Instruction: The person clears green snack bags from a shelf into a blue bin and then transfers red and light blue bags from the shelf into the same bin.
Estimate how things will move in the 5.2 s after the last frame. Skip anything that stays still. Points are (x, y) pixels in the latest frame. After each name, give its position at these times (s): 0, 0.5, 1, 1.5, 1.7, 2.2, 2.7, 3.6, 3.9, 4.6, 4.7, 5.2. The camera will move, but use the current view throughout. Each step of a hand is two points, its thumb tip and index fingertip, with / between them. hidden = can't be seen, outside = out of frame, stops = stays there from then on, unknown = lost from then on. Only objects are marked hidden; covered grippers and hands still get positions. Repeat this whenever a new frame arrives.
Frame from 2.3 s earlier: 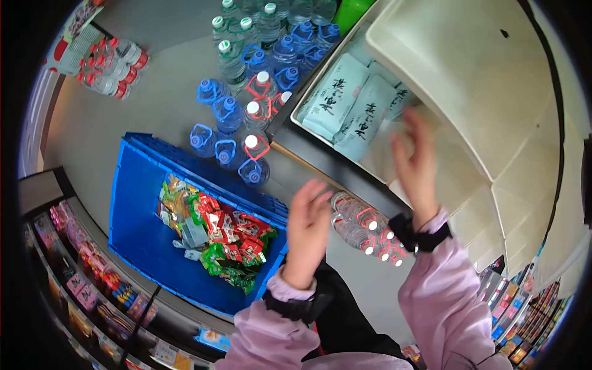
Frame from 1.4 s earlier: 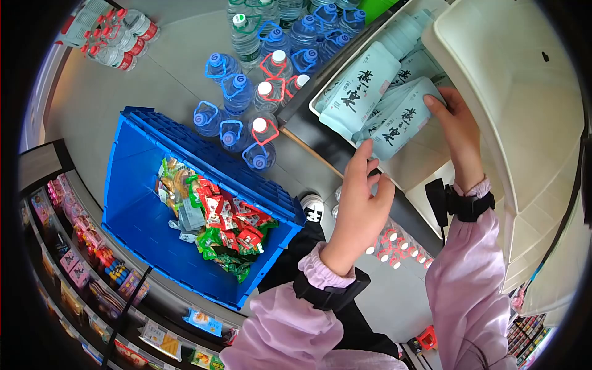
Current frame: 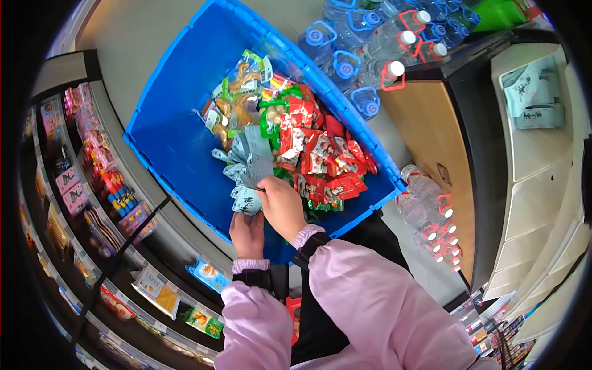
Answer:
bunch of light blue snack bags: (540, 113) (540, 113) (540, 113) (540, 113) (537, 99) (539, 102) (548, 121) (276, 198) (246, 210) (242, 179) (243, 181) (246, 184)
left hand: (241, 210)/(243, 203) (245, 209)/(246, 205) (333, 210)/(320, 187) (541, 150)/(532, 124) (535, 132)/(525, 110) (536, 124)/(522, 102) (542, 153)/(530, 125) (253, 227)/(262, 217) (227, 224)/(223, 217) (241, 217)/(215, 206) (242, 215)/(218, 198) (244, 227)/(228, 198)
right hand: (259, 192)/(262, 188) (270, 218)/(269, 206) (445, 216)/(446, 192) (542, 103)/(559, 95) (539, 93)/(557, 87) (546, 98)/(550, 99) (558, 144)/(561, 148) (301, 208)/(309, 204) (253, 216)/(261, 213) (247, 206)/(242, 201) (251, 209)/(247, 203) (268, 226)/(263, 209)

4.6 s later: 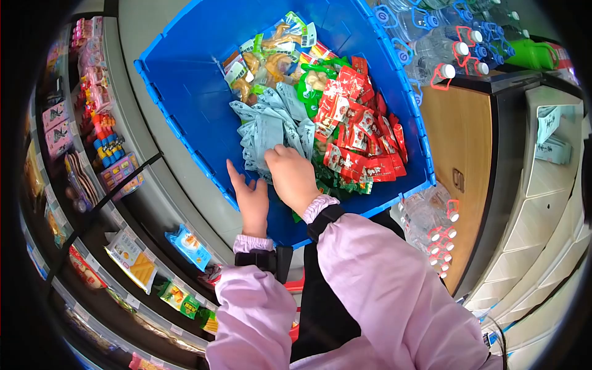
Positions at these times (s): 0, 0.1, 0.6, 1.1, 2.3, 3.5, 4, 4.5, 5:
bunch of light blue snack bags: (552, 151) (552, 151) (552, 151) (552, 151) (546, 148) (563, 190) (432, 149) (286, 62) (290, 58)
left hand: (260, 181)/(230, 164) (262, 180)/(236, 156) (262, 194)/(249, 157) (423, 200)/(424, 166) (537, 163)/(528, 144) (541, 205)/(538, 172) (388, 215)/(366, 166) (302, 90)/(285, 80) (301, 80)/(302, 70)
right hand: (276, 169)/(272, 162) (279, 174)/(276, 166) (303, 196)/(302, 174) (518, 222)/(528, 201) (553, 159)/(556, 155) (558, 221)/(564, 215) (462, 210)/(469, 194) (311, 62)/(316, 59) (301, 75)/(299, 74)

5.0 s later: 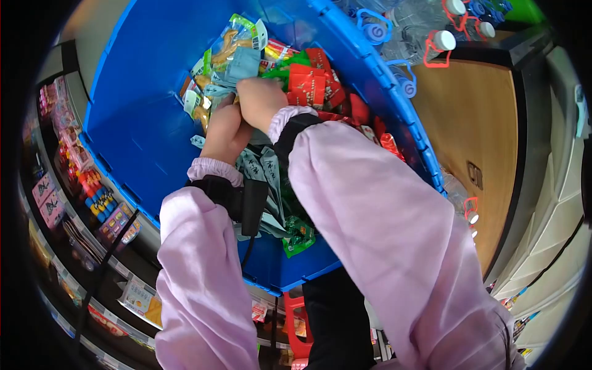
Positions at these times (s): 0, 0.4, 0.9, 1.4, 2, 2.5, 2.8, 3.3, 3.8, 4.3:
bunch of light blue snack bags: (234, 74) (218, 59) stops
bunch of light blue snack bags: hidden hidden hidden hidden hidden hidden (445, 184) (225, 61) (244, 59) (250, 34)
left hand: (247, 101)/(249, 85) (249, 115)/(257, 99) (573, 227)/(567, 184) unknown
right hand: (243, 96)/(243, 93) (273, 132)/(267, 122) unknown

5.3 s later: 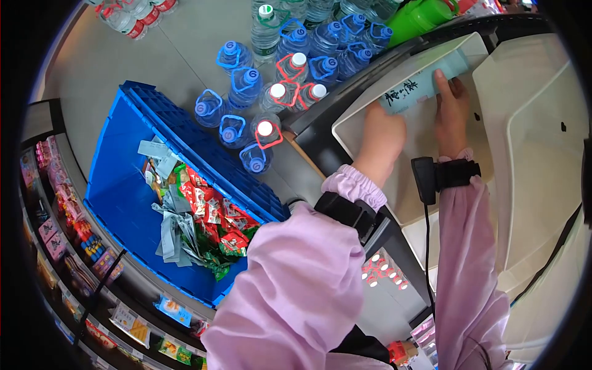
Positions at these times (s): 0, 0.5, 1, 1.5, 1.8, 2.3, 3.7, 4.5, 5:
bunch of light blue snack bags: (421, 85) (419, 87) (418, 95) (435, 156) (417, 218) (186, 230) (163, 158) stops
left hand: (394, 122)/(382, 92) (393, 122)/(387, 90) (390, 122)/(382, 91) (389, 212)/(380, 166) (342, 287)/(319, 235) (176, 268)/(181, 253) (168, 200)/(163, 193) outside unknown
right hand: (432, 80)/(446, 76) (430, 72)/(438, 71) (436, 93)/(434, 95) (473, 167)/(469, 158) (451, 247)/(443, 242) (187, 245)/(190, 231) (178, 197)/(175, 188) outside unknown

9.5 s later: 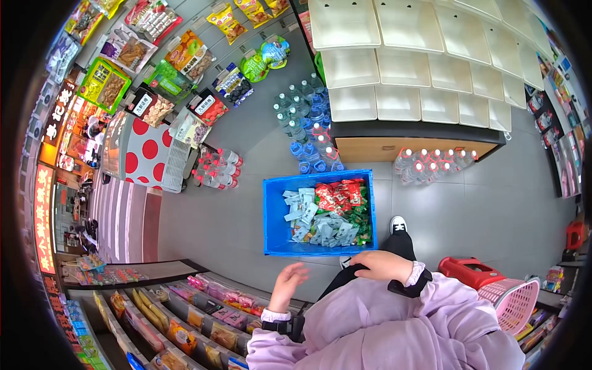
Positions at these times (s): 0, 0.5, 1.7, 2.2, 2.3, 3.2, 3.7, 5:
left hand: (300, 273)/(303, 264) (306, 262)/(310, 255) (339, 230)/(340, 229) (329, 227)/(330, 223) (329, 223)/(330, 219) (337, 213)/(337, 211) (341, 209)/(342, 208) (336, 208)/(336, 208)
right hand: (358, 275)/(354, 264) (356, 276)/(353, 265) (375, 214)/(373, 212) (352, 224)/(353, 220) (350, 223)/(352, 218) (352, 217)/(352, 215) (350, 207)/(351, 204) (355, 226)/(353, 225)

